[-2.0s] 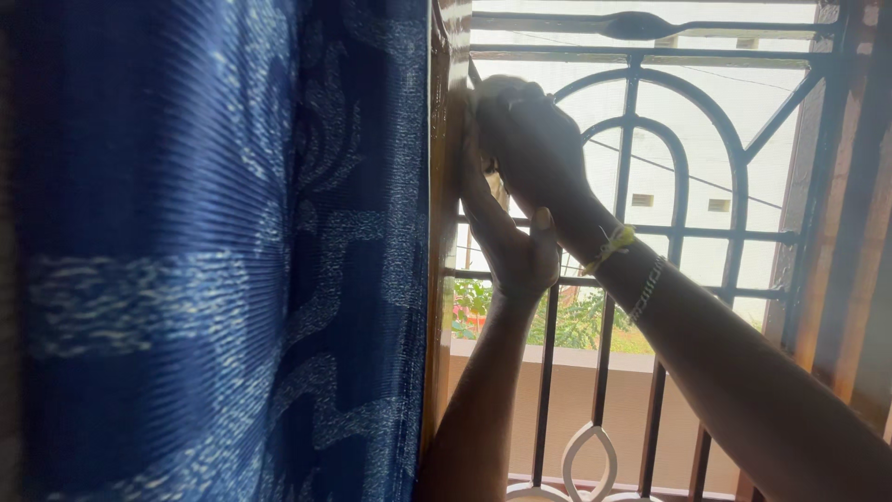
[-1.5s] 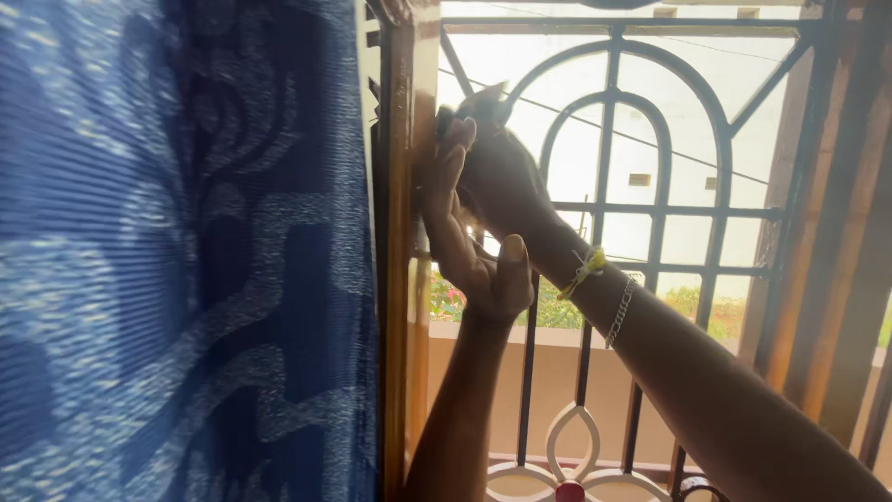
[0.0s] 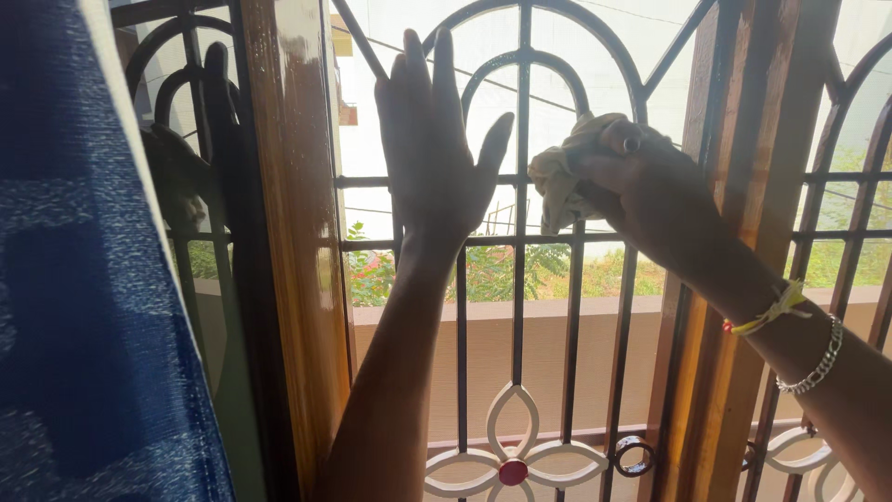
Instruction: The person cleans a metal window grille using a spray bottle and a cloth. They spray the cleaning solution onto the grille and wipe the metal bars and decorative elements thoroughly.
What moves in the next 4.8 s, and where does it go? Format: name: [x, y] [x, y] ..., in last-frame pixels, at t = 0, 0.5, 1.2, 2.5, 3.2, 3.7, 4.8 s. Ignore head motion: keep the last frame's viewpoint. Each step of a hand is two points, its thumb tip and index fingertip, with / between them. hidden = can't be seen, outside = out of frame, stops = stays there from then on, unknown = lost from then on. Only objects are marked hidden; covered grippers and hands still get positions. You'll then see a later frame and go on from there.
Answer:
crumpled cream and black cloth: [578, 165] [509, 118] [680, 75] [683, 6] [726, 153] [653, 121] [564, 94]
left hand: [501, 111]/[430, 36] [512, 116]/[425, 50] [503, 104]/[424, 39] [496, 92]/[415, 31] [508, 106]/[442, 60] [514, 118]/[448, 74] [500, 117]/[413, 57]
right hand: [575, 167]/[570, 142] [504, 151]/[514, 103] [698, 93]/[715, 65] [696, 32]/[691, 6] [720, 164]/[699, 149] [639, 114]/[635, 112] [556, 103]/[562, 84]

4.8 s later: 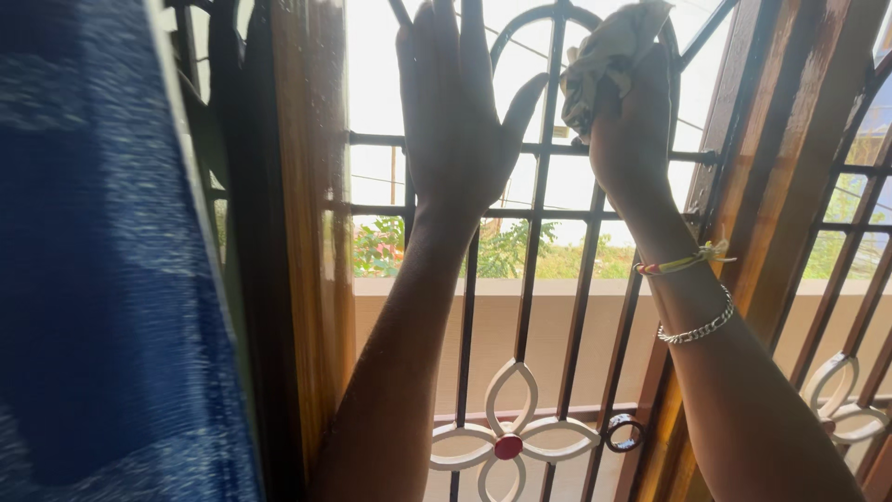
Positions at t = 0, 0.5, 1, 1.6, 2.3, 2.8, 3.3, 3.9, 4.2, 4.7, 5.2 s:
crumpled cream and black cloth: [606, 63] [636, 7] [531, 24] [503, 22] outside outside outside [605, 9] [588, 4] [607, 63] [587, 87]
left hand: [542, 76]/outside [527, 82]/outside [511, 73]/outside [459, 54]/outside [473, 85]/outside [476, 94]/[381, 8] [522, 74]/outside [526, 71]/outside [532, 76]/outside [531, 80]/outside [546, 90]/outside
right hand: [597, 71]/[605, 51] [624, 16]/outside [529, 38]/[552, 6] [464, 127]/[481, 116] outside/[445, 5] outside [625, 3]/[646, 4] outside outside/[577, 3] [621, 44]/[618, 22] [514, 154]/[522, 154]

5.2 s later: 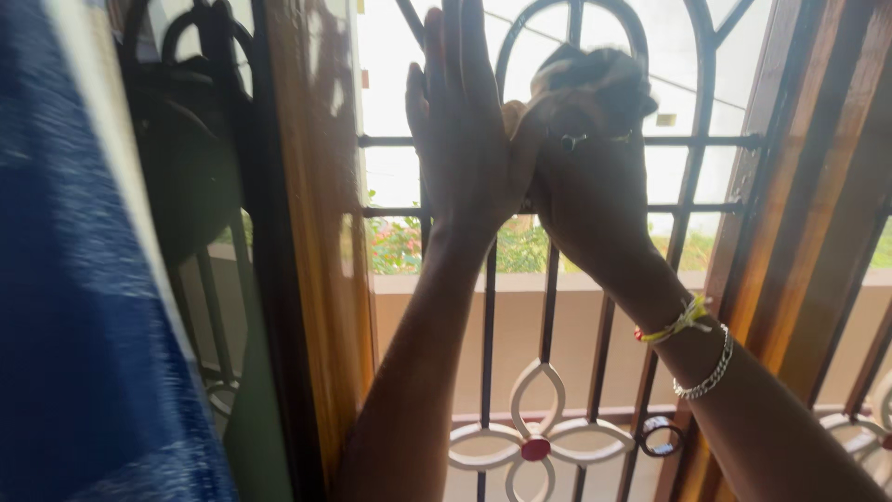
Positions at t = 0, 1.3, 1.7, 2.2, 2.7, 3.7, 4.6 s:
crumpled cream and black cloth: [588, 86] [527, 274] [514, 161] [480, 335] [480, 316] [427, 254] [560, 323]
left hand: [544, 94]/[460, 17] [480, 271]/[508, 242] [517, 182]/[528, 153] [479, 359]/[501, 322] [483, 316]/[448, 280] [443, 266]/[443, 235] [562, 349]/[590, 319]
right hand: [520, 161]/[528, 160] [565, 290]/[556, 265] [572, 200]/[588, 134] [564, 205]/[575, 151] [557, 220]/[560, 174] [575, 218]/[578, 167] [634, 307]/[651, 243]

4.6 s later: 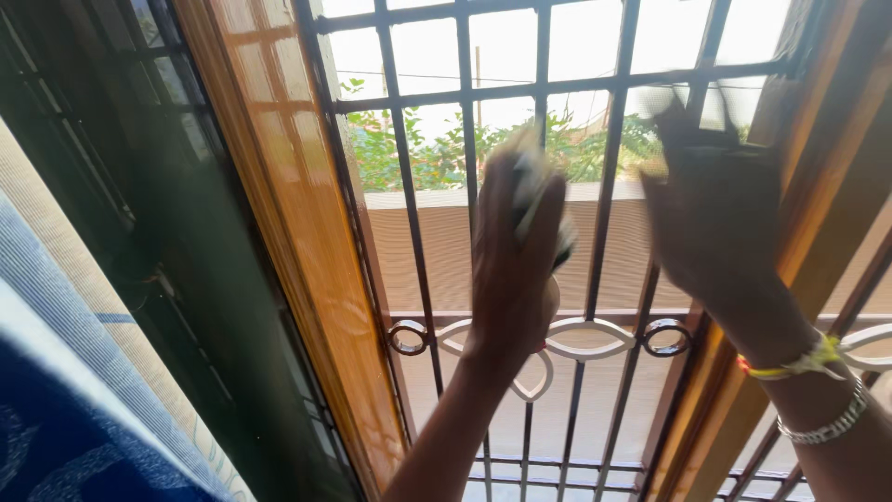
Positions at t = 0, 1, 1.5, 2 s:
crumpled cream and black cloth: [537, 195] [563, 298] [567, 345] [569, 277]
left hand: [544, 224]/[564, 187] [578, 330]/[583, 292] [574, 345]/[566, 320] [567, 288]/[546, 248]
right hand: [620, 171]/[644, 94] [669, 210]/[663, 154] [679, 210]/[668, 152] [681, 213]/[668, 157]

